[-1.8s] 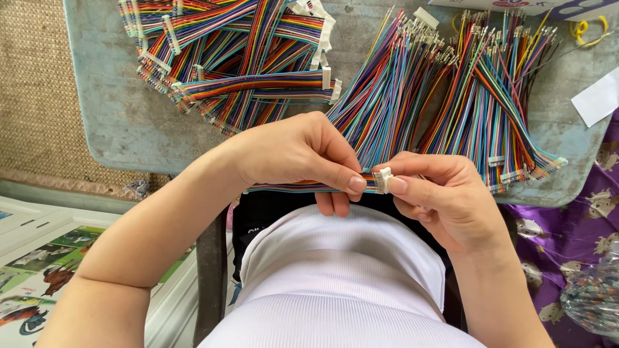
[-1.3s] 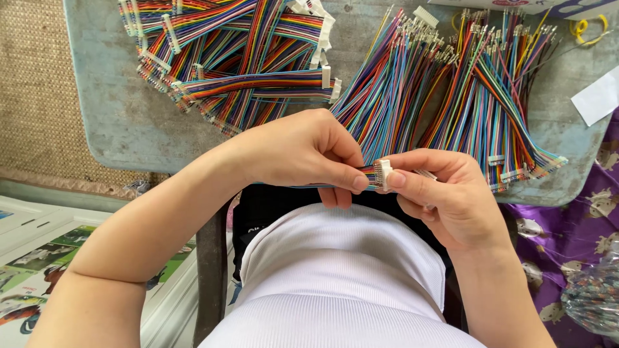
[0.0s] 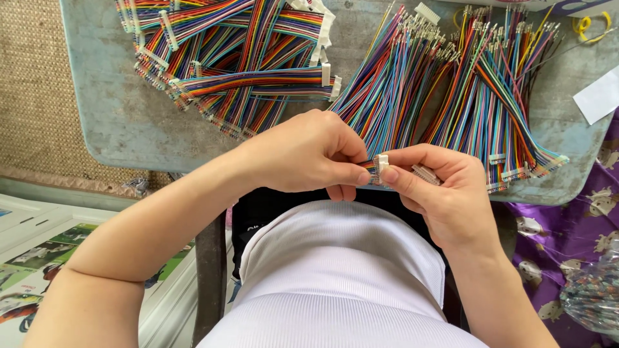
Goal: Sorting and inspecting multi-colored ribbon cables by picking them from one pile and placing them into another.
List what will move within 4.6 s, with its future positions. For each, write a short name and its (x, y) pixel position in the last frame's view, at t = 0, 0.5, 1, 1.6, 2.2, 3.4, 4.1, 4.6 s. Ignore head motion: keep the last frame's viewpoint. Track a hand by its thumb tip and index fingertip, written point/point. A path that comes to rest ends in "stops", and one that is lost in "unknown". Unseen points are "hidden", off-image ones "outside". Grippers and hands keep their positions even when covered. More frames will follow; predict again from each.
rainbow ribbon cable: (366, 169) (357, 178) (350, 160) (333, 165) (240, 28) stops
rainbow ribbon cable: hidden hidden hidden hidden hidden (421, 103) (361, 178) (362, 187)
left hand: (366, 179)/(348, 192) (355, 182)/(337, 198) (360, 169)/(337, 174) (353, 167)/(336, 187) (385, 185)/(399, 134) (412, 184)/(437, 157) (418, 149)/(395, 169) (406, 170)/(400, 177)
right hand: (383, 172)/(383, 161) (372, 183)/(373, 173) (379, 168)/(381, 157) (366, 172)/(367, 165) (428, 164)/(420, 162) (409, 185)/(409, 206) (428, 156)/(405, 143) (436, 135)/(398, 145)

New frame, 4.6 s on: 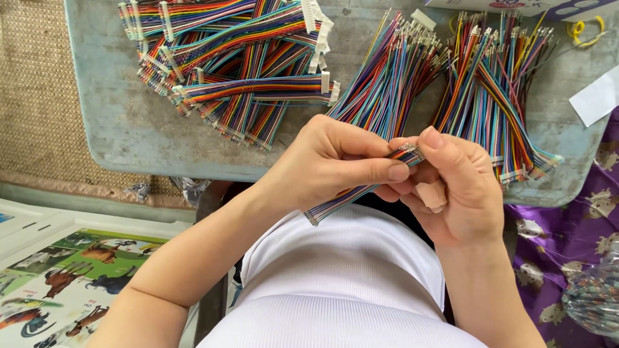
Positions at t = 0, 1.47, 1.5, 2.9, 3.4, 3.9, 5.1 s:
rainbow ribbon cable: (360, 189) (352, 173) (353, 173) (331, 191) (320, 192) (321, 188) (366, 172)
left hand: (403, 172)/(398, 178) (387, 154)/(390, 163) (385, 153)/(390, 158) (371, 189)/(374, 198) (368, 192)/(370, 200) (372, 187)/(367, 198) (366, 176)/(356, 190)
right hand: (432, 137)/(396, 147) (442, 127)/(388, 130) (448, 123)/(393, 122) (401, 185)/(389, 166) (397, 189)/(383, 169) (396, 185)/(385, 166) (383, 174)/(382, 161)

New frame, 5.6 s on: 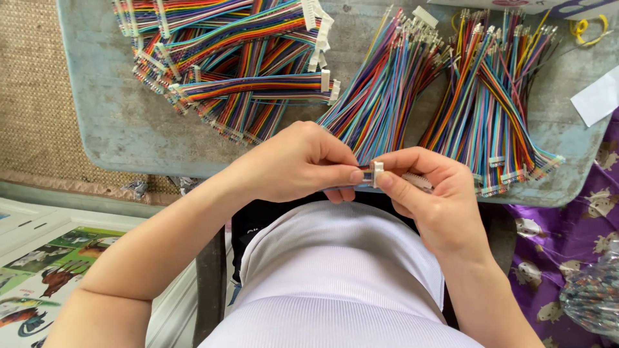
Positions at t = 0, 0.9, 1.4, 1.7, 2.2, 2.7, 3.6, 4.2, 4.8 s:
rainbow ribbon cable: (356, 178) (352, 179) (344, 179) (314, 170) (332, 175) (312, 168) (329, 160) (310, 149) (305, 149)
left hand: (363, 176)/(355, 194) (358, 165)/(345, 171) (355, 167)/(345, 171) (357, 169)/(348, 173) (355, 174)/(349, 187) (360, 169)/(347, 184) (354, 167)/(326, 175) (351, 164)/(344, 156) (351, 161)/(351, 156)
right hand: (380, 177)/(378, 168) (385, 180)/(379, 170) (377, 180)/(373, 173) (374, 182)/(371, 172) (372, 179)/(371, 171) (368, 174)/(370, 168) (370, 164)/(368, 156) (380, 157)/(376, 148) (380, 158)/(375, 145)

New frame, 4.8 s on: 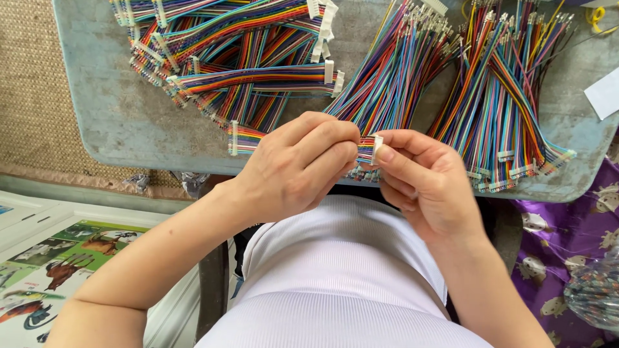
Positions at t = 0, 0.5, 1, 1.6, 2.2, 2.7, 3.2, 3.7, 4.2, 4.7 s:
rainbow ribbon cable: (305, 146) (249, 57) stops
rainbow ribbon cable: hidden hidden hidden (398, 108) (466, 142) (535, 128) (478, 103) (424, 80) (402, 86) (381, 98)
left hand: (353, 159)/(353, 153) (357, 112)/(351, 99) (382, 161)/(375, 162) (381, 160)/(373, 162) (402, 126)/(429, 122) (423, 174)/(450, 158) (414, 188)/(434, 153) (422, 123)/(405, 140) (412, 156)/(426, 152) (396, 123)/(411, 127)
right hand: (383, 155)/(377, 141) (388, 163)/(410, 158) (397, 170)/(403, 176) (401, 165)/(405, 177) (461, 217)/(446, 215) (521, 175)/(525, 193) outside (425, 173)/(414, 192) (401, 169)/(404, 195) (383, 180)/(397, 201)

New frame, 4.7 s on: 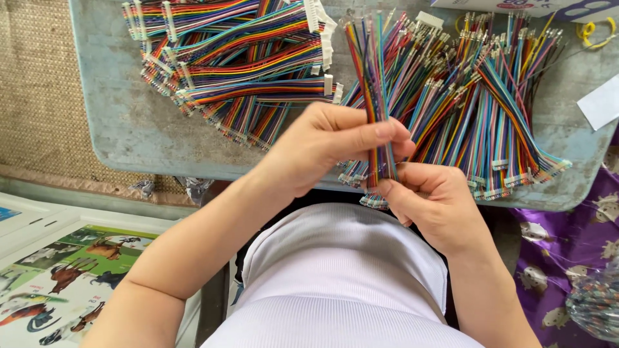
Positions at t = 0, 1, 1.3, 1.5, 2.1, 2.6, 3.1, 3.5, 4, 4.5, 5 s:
rainbow ribbon cable: (375, 106) (353, 192) (348, 188) (347, 188) (345, 189) (347, 188) (344, 183) (344, 188) (343, 190) (338, 188) (329, 188)
left hand: (389, 130)/(404, 134) (400, 166)/(379, 183) (395, 159)/(361, 180) (394, 158)/(385, 178) (393, 162)/(360, 181) (395, 163)/(389, 180) (390, 155)/(389, 168) (388, 165)/(392, 175) (388, 162)/(391, 171) (385, 162)/(382, 176) (382, 164)/(377, 174)
right hand: (378, 185)/(393, 206) (422, 136)/(399, 131) (409, 131)/(395, 130) (404, 134)/(398, 133) (415, 133)/(392, 131) (414, 135)/(394, 136) (419, 130)/(386, 128) (416, 130)/(383, 140) (407, 130)/(388, 147) (403, 135)/(381, 151) (404, 141)/(381, 173)

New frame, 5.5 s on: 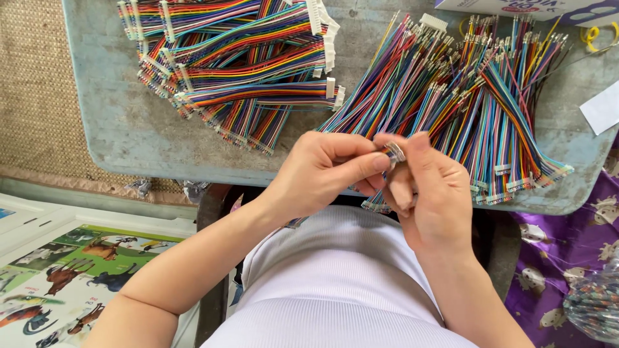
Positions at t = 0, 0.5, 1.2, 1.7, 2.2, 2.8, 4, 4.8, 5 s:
rainbow ribbon cable: (343, 184) (360, 172) (361, 181) (366, 190) (309, 197) (307, 197) (314, 192) (355, 174) (356, 178)
white plastic connector housing: hidden (409, 153) (384, 171) (378, 187) (378, 183) (376, 184) (380, 180) (370, 175) (377, 177)
left hand: (383, 160)/(384, 170) (361, 179)/(374, 180) (360, 188)/(369, 191) (364, 197)/(374, 200) (361, 194)/(358, 204) (360, 195)/(355, 207) (362, 189)/(352, 202) stops
right hand: (420, 135)/(381, 135) (395, 163)/(387, 141) (388, 171)/(385, 159) (384, 195)/(378, 179) (386, 190)/(369, 175) (385, 192)/(369, 174) (385, 186)/(372, 169) (370, 182)/(369, 169) (375, 188)/(376, 172)

